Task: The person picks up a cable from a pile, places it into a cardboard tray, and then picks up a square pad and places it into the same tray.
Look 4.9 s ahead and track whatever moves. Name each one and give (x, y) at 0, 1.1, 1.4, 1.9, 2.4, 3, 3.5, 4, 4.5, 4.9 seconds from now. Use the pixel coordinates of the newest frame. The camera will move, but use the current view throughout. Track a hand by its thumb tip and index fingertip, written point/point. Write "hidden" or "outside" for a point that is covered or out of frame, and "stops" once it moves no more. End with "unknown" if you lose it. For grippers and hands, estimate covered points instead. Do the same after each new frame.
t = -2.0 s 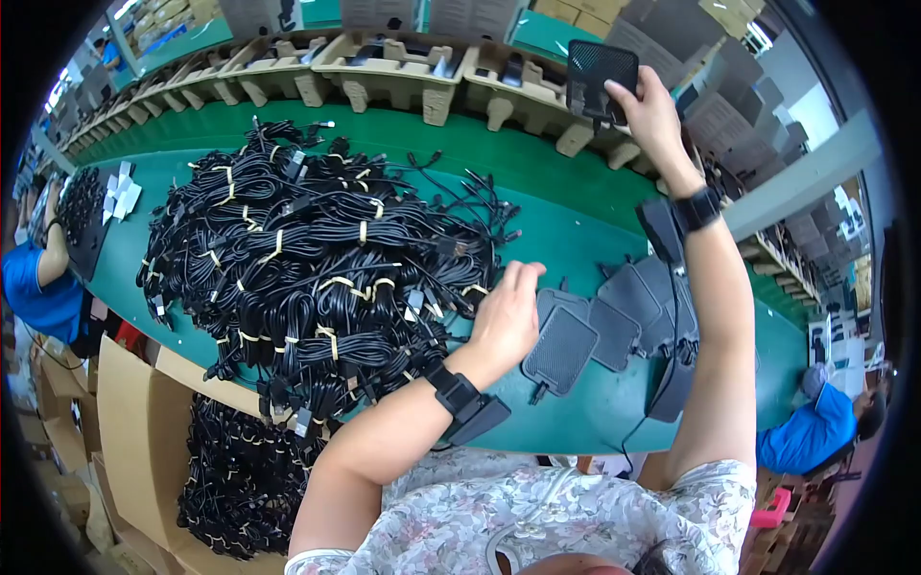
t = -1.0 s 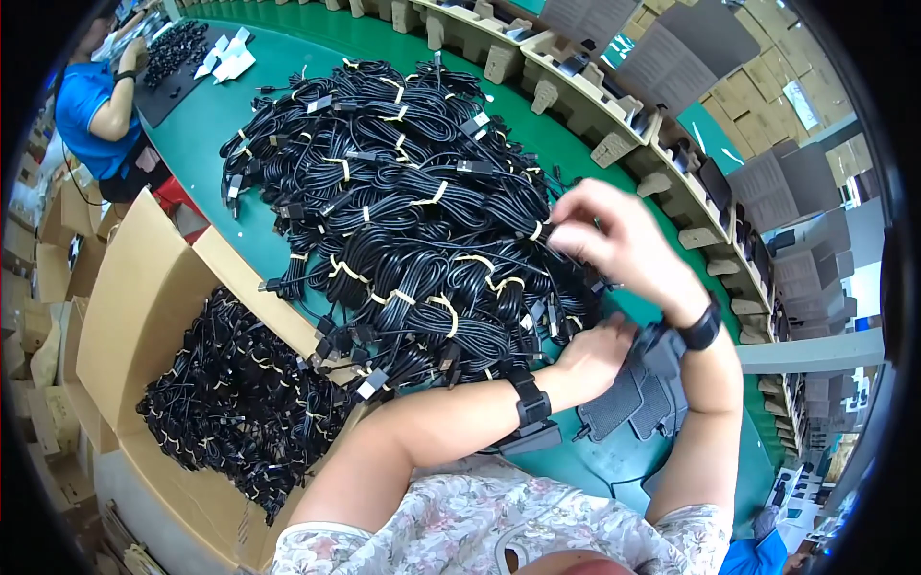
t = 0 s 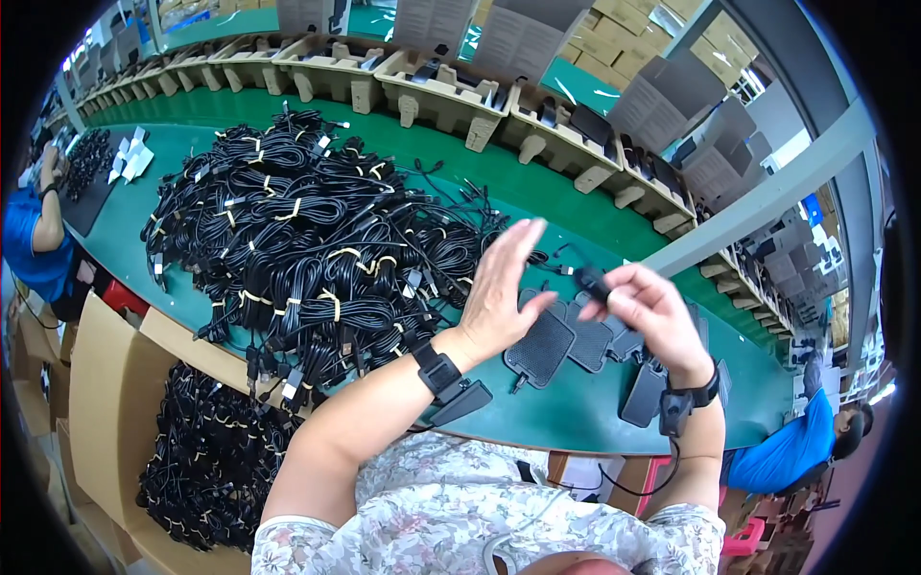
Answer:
coiled black cable: (591, 283) (571, 95) (533, 86) (546, 102) (555, 116) (584, 137) (584, 137) (584, 137) hidden hidden
black square pad: (540, 348) (540, 348) (540, 348) (540, 348) (540, 348) (540, 348) (536, 323) (544, 226) (549, 93) (553, 97)
left hand: (529, 264)/(526, 223) (514, 273)/(506, 257) (518, 282)/(511, 261) (514, 284)/(512, 263) (507, 293)/(511, 271) (503, 282)/(509, 259) (520, 292)/(512, 272) (513, 272)/(508, 267) (522, 294)/(513, 278) (524, 298)/(518, 281)
right hand: (614, 302)/(604, 286) (587, 106)/(585, 96) (540, 105)/(541, 101) (548, 107)/(551, 113) (561, 114)/(559, 118) (567, 210)/(574, 173) (537, 344)/(554, 299) (566, 227)/(559, 233) (564, 93)/(564, 107) (561, 93)/(572, 99)

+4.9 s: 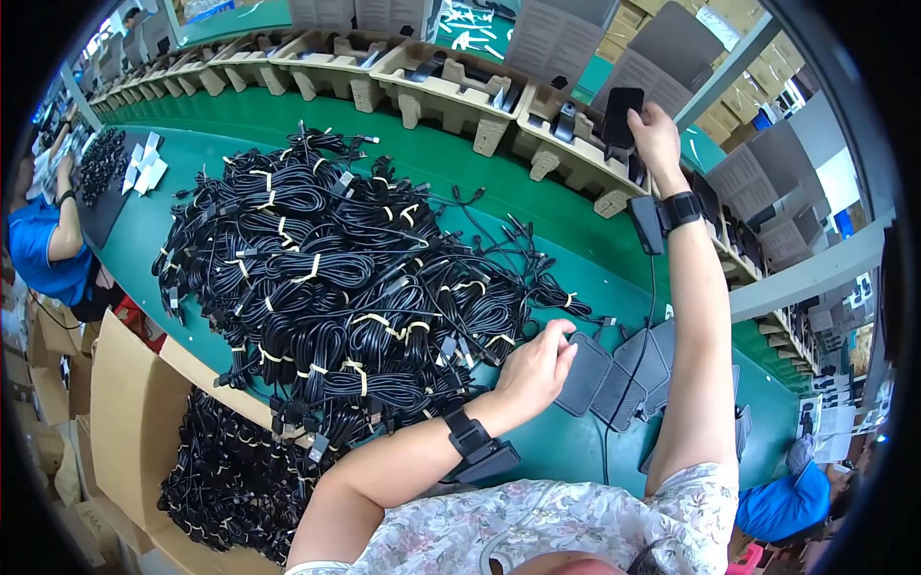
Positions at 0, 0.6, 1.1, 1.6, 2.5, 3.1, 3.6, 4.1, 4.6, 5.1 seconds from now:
black square pad: (623, 116) (653, 150) (676, 182) stops
coiled black cable: hidden hidden (295, 257) (441, 262) (646, 180) (600, 103) (601, 122) (623, 120) (686, 216) (686, 216)
left hand: (572, 350)/(568, 330) (572, 347)/(575, 326) (572, 353)/(573, 339) (592, 330)/(590, 302) (568, 328)/(570, 305) (569, 344)/(576, 318) (561, 341)/(568, 315) (559, 334)/(569, 314) (545, 329)/(560, 306) (533, 319)/(554, 303)
right hand: (630, 110)/(641, 117) (613, 119)/(618, 121) (359, 216)/(364, 198) (496, 198)/(480, 189) (636, 184)/(643, 160) (594, 111)/(602, 117) (603, 120)/(606, 125) (613, 129)/(616, 121) (587, 384)/(567, 337) (582, 362)/(563, 331)

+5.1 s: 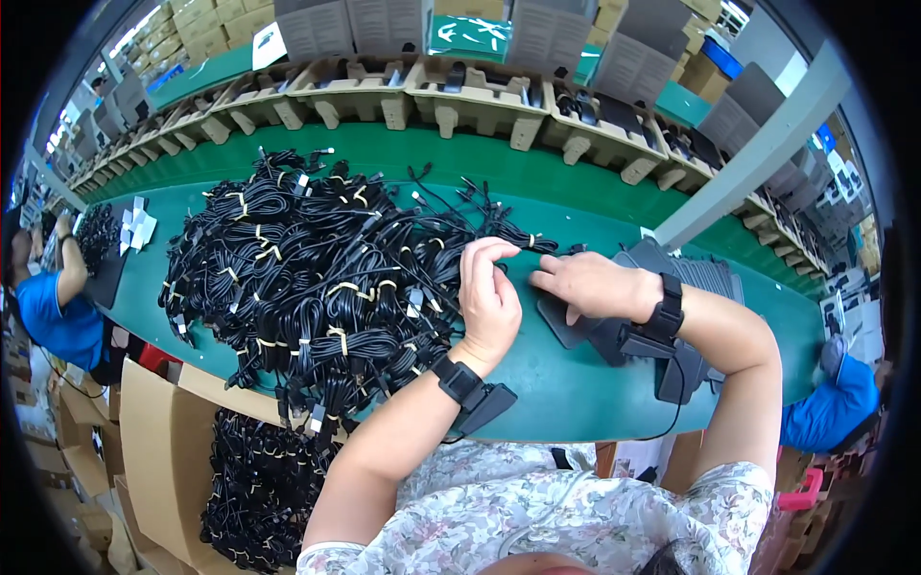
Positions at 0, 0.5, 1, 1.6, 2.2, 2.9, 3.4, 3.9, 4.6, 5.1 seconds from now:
black square pad: (568, 316) (512, 55) (509, 81) (531, 88) stops
coiled black cable: (527, 240) (527, 240) (527, 240) (540, 226) (572, 238) (538, 244) (533, 202) (513, 80) (518, 87) (521, 91)
left hand: (498, 274)/(511, 252) (504, 274)/(519, 253) (508, 276)/(522, 251) (506, 266)/(490, 217) (516, 254)/(491, 210) (520, 247)/(548, 243) (522, 257)/(506, 241) (539, 277)/(524, 257) (543, 280)/(532, 255) (531, 283)/(526, 256)
right hand: (566, 311)/(536, 284) (521, 47)/(536, 50) (533, 83)/(548, 78) (544, 253)/(546, 224) (576, 254)/(579, 221) (539, 252)/(543, 209) (563, 213)/(546, 186) (524, 68)/(526, 66) (508, 71)/(513, 68) (531, 99)/(531, 96)

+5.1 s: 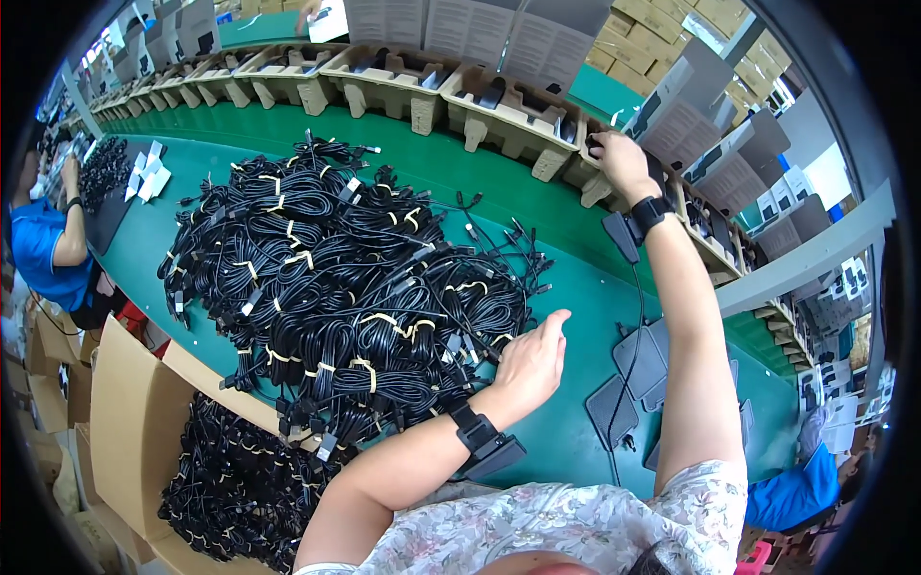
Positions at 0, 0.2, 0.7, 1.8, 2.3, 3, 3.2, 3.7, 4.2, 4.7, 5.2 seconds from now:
coiled black cable: (594, 144) (600, 148) (613, 160) (640, 182) (640, 182) hidden hidden hidden hidden hidden hidden
black square pad: (639, 359) (639, 359) (639, 359) (631, 362) (617, 321) (604, 221) (618, 118) (606, 120) (625, 150) stops
coiled black cable: hidden hidden hidden hidden hidden hidden hidden hidden hidden (392, 223) (448, 246)
left hand: (559, 343)/(562, 315) (559, 343)/(564, 318) (561, 340)/(567, 323) (571, 357)/(565, 321) (575, 346)/(556, 301) (552, 331)/(547, 285) (544, 338)/(549, 300) (550, 344)/(559, 309) (554, 343)/(562, 311) (561, 323)/(564, 312) (568, 308)/(561, 287)
right hand: (597, 151)/(597, 147) (592, 147)/(594, 143) (607, 161)/(604, 149) (605, 350)/(624, 318) (608, 287)/(623, 277) (609, 210)/(619, 200) (628, 109)/(635, 113) (617, 110)/(626, 114) (526, 165)/(527, 157) (406, 225)/(402, 210) (474, 254)/(462, 228)

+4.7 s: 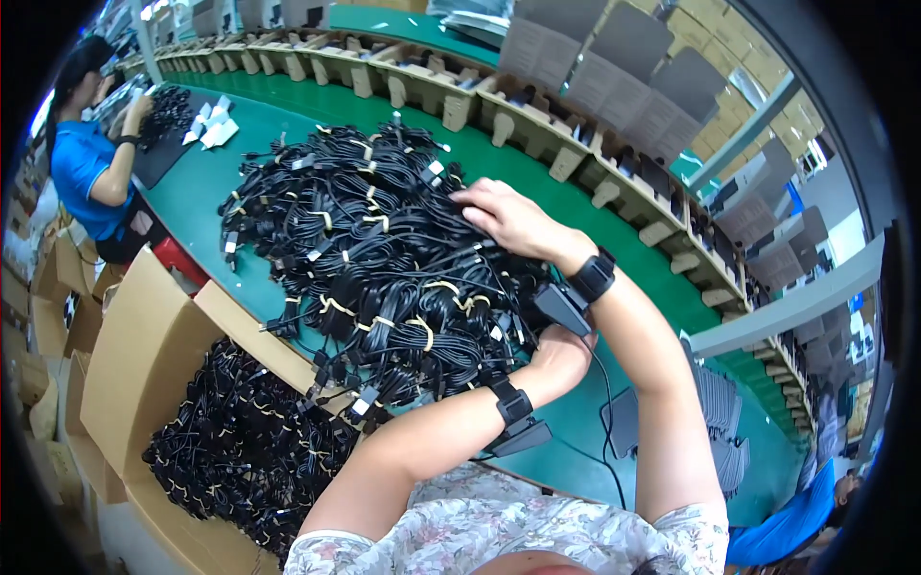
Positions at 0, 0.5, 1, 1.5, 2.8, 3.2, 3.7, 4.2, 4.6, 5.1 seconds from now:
coiled black cable: (453, 213) (504, 241) (627, 320) (624, 313) (659, 202) (655, 164) (651, 161) (646, 158) (650, 162) (661, 168)
left hand: (588, 336)/(592, 327) (598, 321)/(594, 301) (611, 328)/(611, 296) (600, 301)/(614, 303) (592, 325)/(585, 306) (592, 336)/(588, 309) (591, 336)/(588, 310) (584, 334)/(586, 308) (581, 334)/(588, 310) (581, 335)/(592, 313)
right hand: (467, 217)/(465, 203) (528, 249)/(522, 224) (651, 317)/(649, 297) (633, 319)/(631, 303) (653, 223)/(655, 207) (660, 166)/(667, 166) (643, 158)/(643, 160) (646, 162)/(648, 164) (653, 166)/(653, 169) (658, 166)/(657, 163)

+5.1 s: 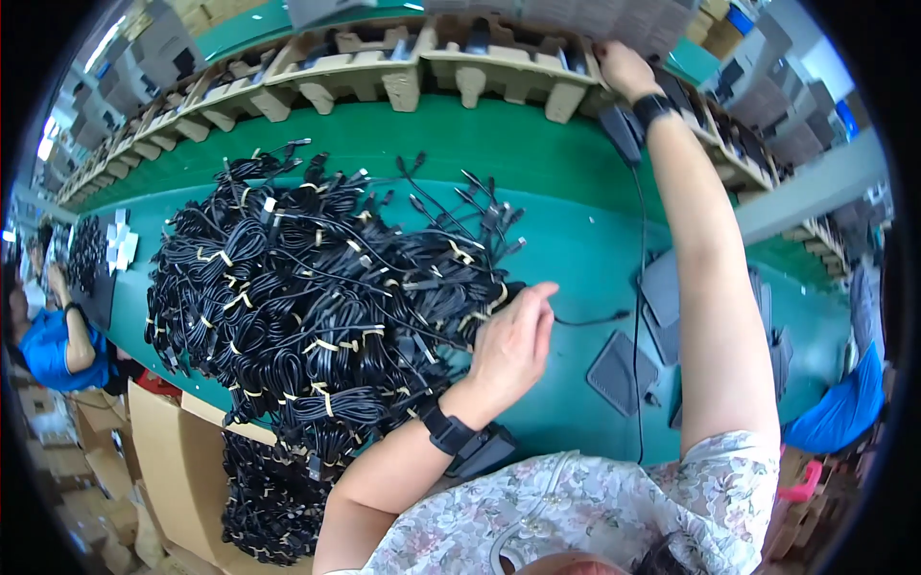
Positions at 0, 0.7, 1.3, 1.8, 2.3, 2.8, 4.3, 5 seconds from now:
coiled black cable: (602, 53) (624, 87) (624, 87) hidden hidden hidden hidden hidden
black square pad: (622, 372) (605, 363) (617, 290) (585, 39) (592, 48) (599, 57) (599, 57) hidden
coiled black cable: hidden hidden hidden hidden hidden (357, 244) (550, 264) (585, 50)
left hand: (546, 318)/(551, 288) (530, 309)/(534, 281) (532, 314)/(539, 295) (548, 325)/(555, 312) (553, 323)/(561, 303) (551, 297)/(565, 290) (536, 277)/(570, 280) (565, 299)/(558, 271)
right hand: (598, 51)/(597, 48) (601, 415)/(618, 341) (630, 289)/(630, 263) (599, 25)/(617, 26) (515, 63)/(517, 47) (370, 255)/(353, 234) (557, 265)/(557, 231) (591, 51)/(597, 41)

